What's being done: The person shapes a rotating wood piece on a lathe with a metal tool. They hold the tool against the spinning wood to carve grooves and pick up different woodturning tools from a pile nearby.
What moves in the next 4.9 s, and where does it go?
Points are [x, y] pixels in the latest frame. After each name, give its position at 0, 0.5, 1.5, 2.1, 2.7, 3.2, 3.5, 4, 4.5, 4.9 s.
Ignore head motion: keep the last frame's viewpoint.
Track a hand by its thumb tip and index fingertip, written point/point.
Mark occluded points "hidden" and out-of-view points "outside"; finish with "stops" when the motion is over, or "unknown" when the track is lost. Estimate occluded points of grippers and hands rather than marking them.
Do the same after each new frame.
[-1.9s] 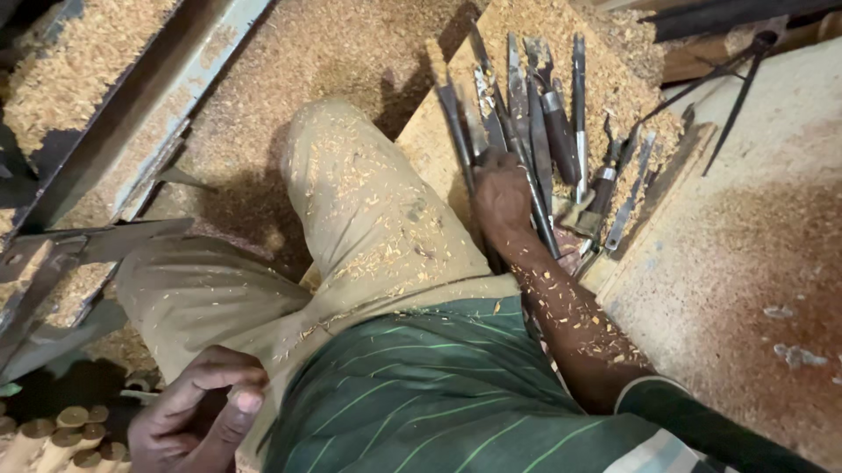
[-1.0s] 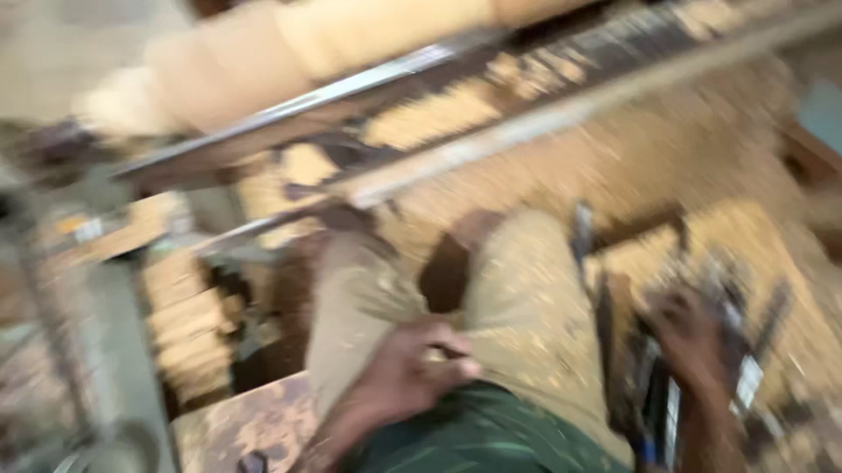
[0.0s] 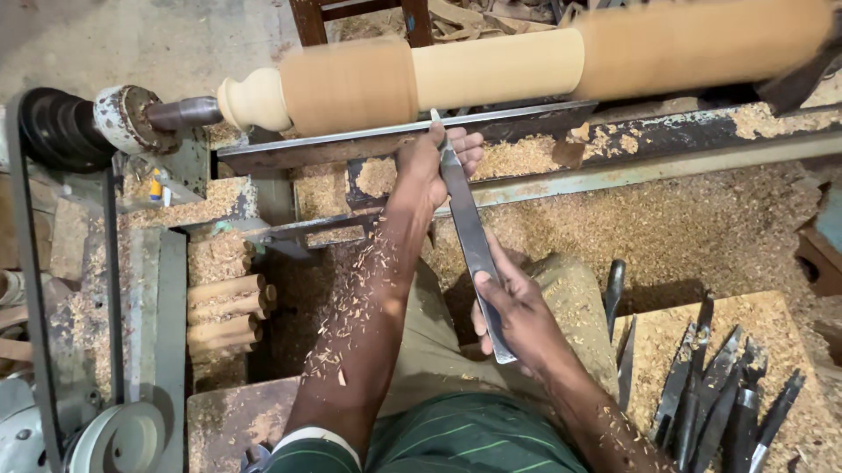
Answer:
left hand: [434, 126]/[462, 133] [435, 114]/[457, 131] [437, 111]/[448, 120] [430, 113]/[445, 125] [438, 109]/[455, 125] [443, 117]/[465, 136] [443, 112]/[463, 132] [441, 112]/[462, 134] [443, 110]/[457, 127] [438, 112]/[449, 122]
right hand: [479, 280]/[489, 231] [475, 271]/[486, 222] [480, 267]/[494, 221] [482, 270]/[492, 224] [463, 263]/[480, 222] [482, 271]/[495, 235] [479, 269]/[487, 226] [464, 273]/[479, 227] [450, 277]/[477, 227] [477, 275]/[489, 225]

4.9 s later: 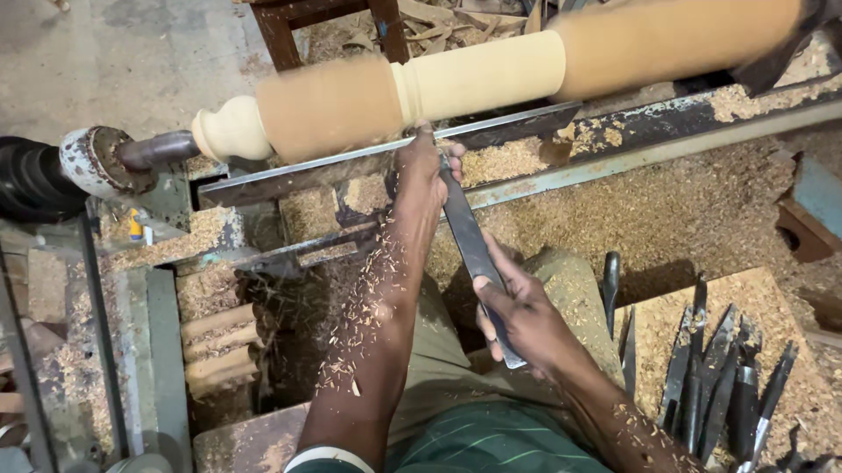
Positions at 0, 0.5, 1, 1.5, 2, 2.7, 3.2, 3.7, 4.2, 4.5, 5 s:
flat steel turning chisel: [470, 244] [473, 243] [465, 242] [500, 228] [482, 241] [470, 255] [488, 245] [491, 240] [463, 250] [466, 248] [483, 247]
left hand: [420, 118]/[432, 127] [415, 117]/[428, 130] [411, 119]/[428, 130] [405, 126]/[421, 135] [406, 129]/[418, 133] [407, 128]/[422, 140] [429, 125]/[458, 142] [427, 118]/[447, 129] [428, 116]/[443, 127] [442, 119]/[468, 142] [438, 115]/[458, 130]
right hand: [478, 286]/[484, 232] [484, 280]/[488, 225] [475, 279]/[480, 225] [522, 256]/[509, 210] [504, 276]/[489, 223] [486, 291]/[485, 231] [503, 289]/[504, 233] [501, 283]/[503, 226] [464, 297]/[482, 235] [463, 302]/[486, 245] [485, 291]/[500, 234]

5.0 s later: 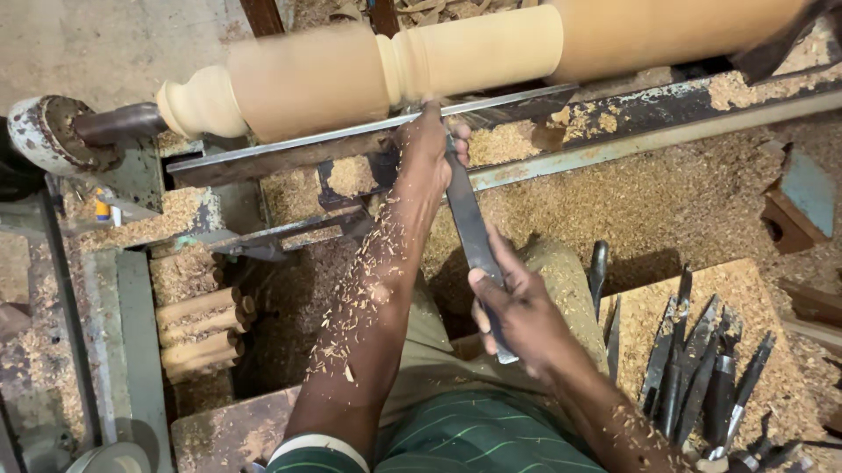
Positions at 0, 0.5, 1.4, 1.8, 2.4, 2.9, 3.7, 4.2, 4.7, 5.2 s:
flat steel turning chisel: [471, 234] [471, 232] [471, 231] [472, 221] [454, 228] [479, 222] [450, 230] [469, 232] [486, 229] [482, 226]
right hand: [472, 279]/[489, 221] [477, 280]/[492, 225] [476, 278]/[492, 221] [480, 269]/[490, 213] [457, 267]/[471, 223] [489, 265]/[490, 227] [442, 276]/[470, 223] [470, 280]/[489, 219] [490, 266]/[497, 210] [488, 267]/[495, 209]

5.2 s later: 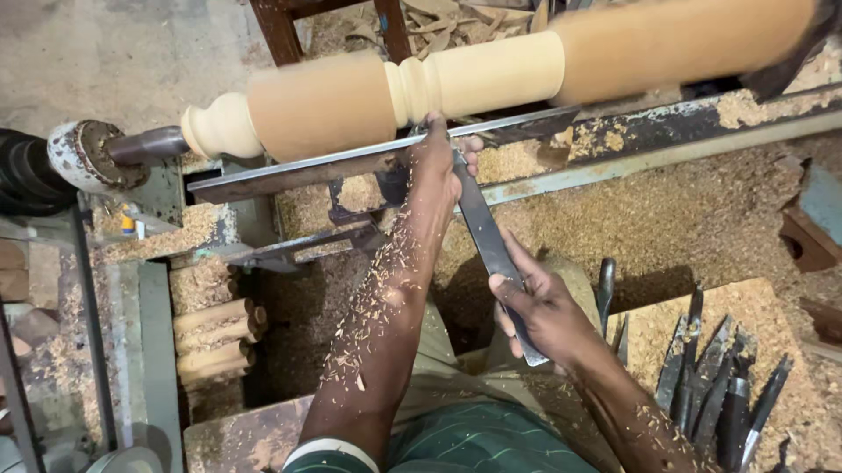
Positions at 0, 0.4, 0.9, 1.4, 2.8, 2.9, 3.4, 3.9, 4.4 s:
flat steel turning chisel: [488, 242] [508, 237] [501, 235] [466, 245] [493, 237] [495, 236] [428, 254] [481, 244] [479, 245]
left hand: [433, 112]/[448, 124] [429, 117]/[448, 125] [415, 118]/[439, 125] [429, 114]/[437, 120] [419, 115]/[442, 124] [420, 115]/[445, 123] [425, 119]/[438, 123] [420, 121]/[439, 128] [431, 117]/[466, 143]
right hand: [492, 283]/[500, 226] [518, 272]/[514, 217] [518, 273]/[513, 216] [472, 294]/[486, 231] [499, 282]/[502, 220] [500, 280]/[503, 219] [414, 306]/[447, 228] [488, 295]/[497, 234] [480, 301]/[497, 237]

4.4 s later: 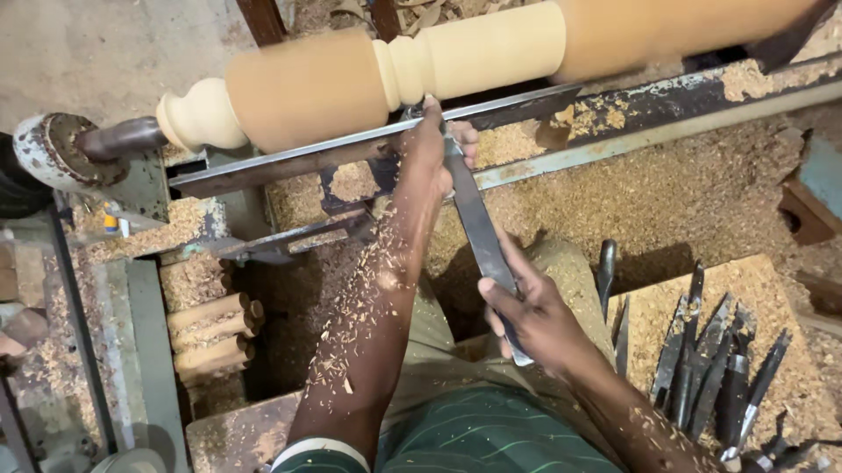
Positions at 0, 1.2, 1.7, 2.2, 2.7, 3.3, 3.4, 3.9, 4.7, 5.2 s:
flat steel turning chisel: [478, 231] [469, 236] [471, 233] [499, 227] [481, 232] [471, 239] [459, 238] [461, 237] [458, 238] [447, 241]
left hand: [424, 98]/[461, 124] [423, 109]/[459, 130] [426, 106]/[445, 113] [420, 108]/[454, 123] [415, 108]/[436, 114] [416, 98]/[433, 104] stops
right hand: [481, 290]/[496, 223] [474, 291]/[490, 228] [472, 283]/[489, 220] [507, 276]/[502, 215] [488, 283]/[495, 219] [468, 287]/[481, 222] [455, 291]/[474, 226] [458, 289]/[481, 225] [461, 293]/[479, 226] [436, 295]/[465, 230]

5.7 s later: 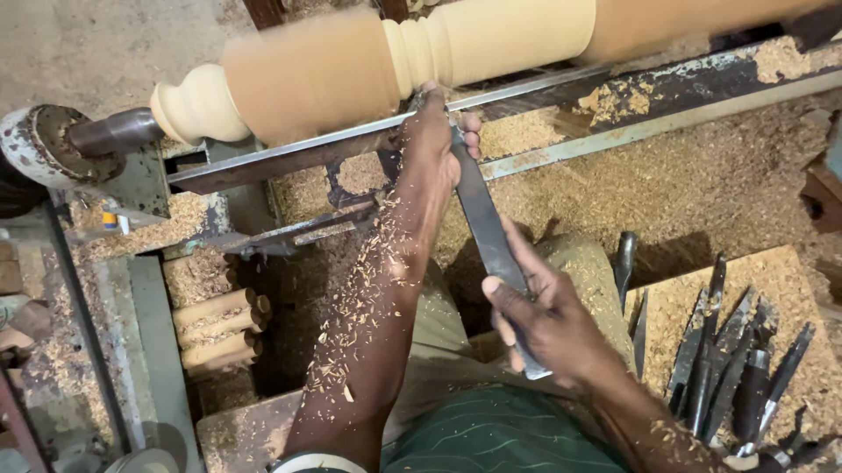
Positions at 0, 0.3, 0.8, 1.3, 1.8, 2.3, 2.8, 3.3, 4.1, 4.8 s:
flat steel turning chisel: [488, 233] [511, 220] [524, 207] [544, 193] [546, 195] [543, 200] [532, 208] [486, 227] [448, 236] [435, 235]
left hand: [431, 87]/[445, 90] [427, 85]/[451, 97] [429, 90]/[449, 94] [424, 100]/[450, 103] [424, 101]/[449, 106] [426, 92]/[451, 98] [427, 90]/[446, 92] [431, 92]/[463, 110] [443, 84]/[454, 93] [453, 88]/[465, 103]
right hand: [489, 286]/[502, 208] [535, 273]/[532, 206] [556, 260]/[546, 202] [588, 233]/[561, 176] [586, 236]/[565, 188] [579, 241]/[561, 189] [556, 245]/[546, 194] [498, 284]/[507, 216] [429, 289]/[467, 224] [402, 295]/[450, 233]

